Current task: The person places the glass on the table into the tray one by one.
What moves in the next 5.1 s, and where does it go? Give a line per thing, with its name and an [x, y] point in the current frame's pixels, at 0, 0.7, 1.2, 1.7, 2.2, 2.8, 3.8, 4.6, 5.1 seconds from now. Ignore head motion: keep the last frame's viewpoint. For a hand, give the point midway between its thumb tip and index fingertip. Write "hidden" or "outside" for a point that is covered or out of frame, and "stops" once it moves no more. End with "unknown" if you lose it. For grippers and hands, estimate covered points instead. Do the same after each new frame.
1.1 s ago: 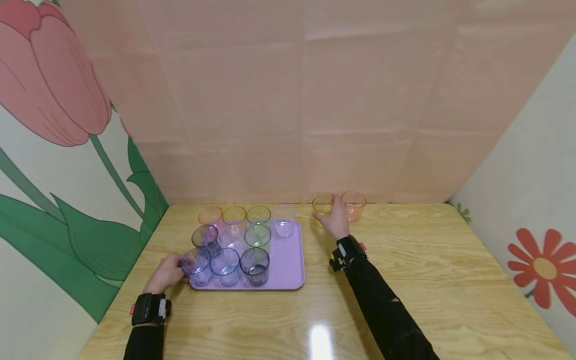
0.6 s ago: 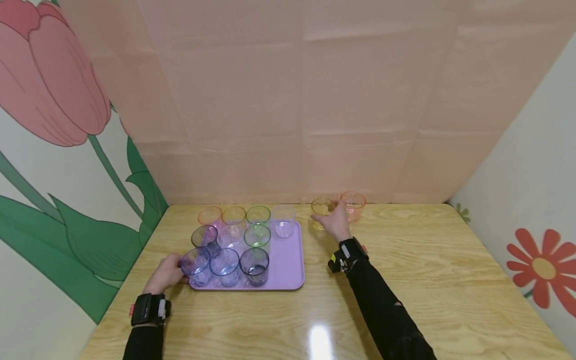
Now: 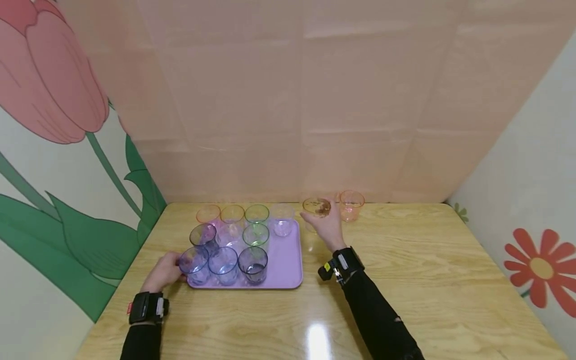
yellow transparent glass: [316, 213] [313, 223] [298, 232] [288, 238] [285, 241] stops
right hand: [325, 205] [319, 215] [306, 224] [297, 233] [296, 235] [296, 236] [318, 235] [358, 213] [368, 208]

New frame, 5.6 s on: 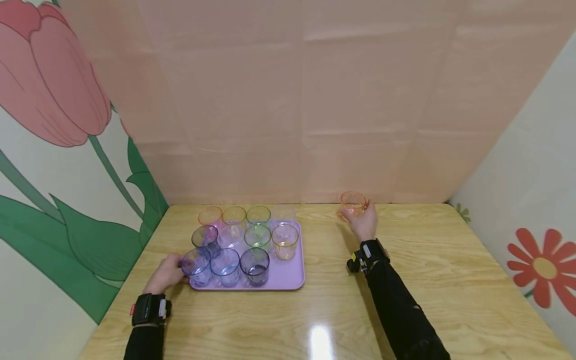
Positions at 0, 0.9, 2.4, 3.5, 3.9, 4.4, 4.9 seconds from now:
pink transparent glass: [352, 206] [350, 207] [337, 222] [315, 236] [305, 242] [297, 253] [294, 263]
right hand: [370, 204] [366, 202] [350, 213] [324, 230] [315, 239] [308, 253] [305, 263]

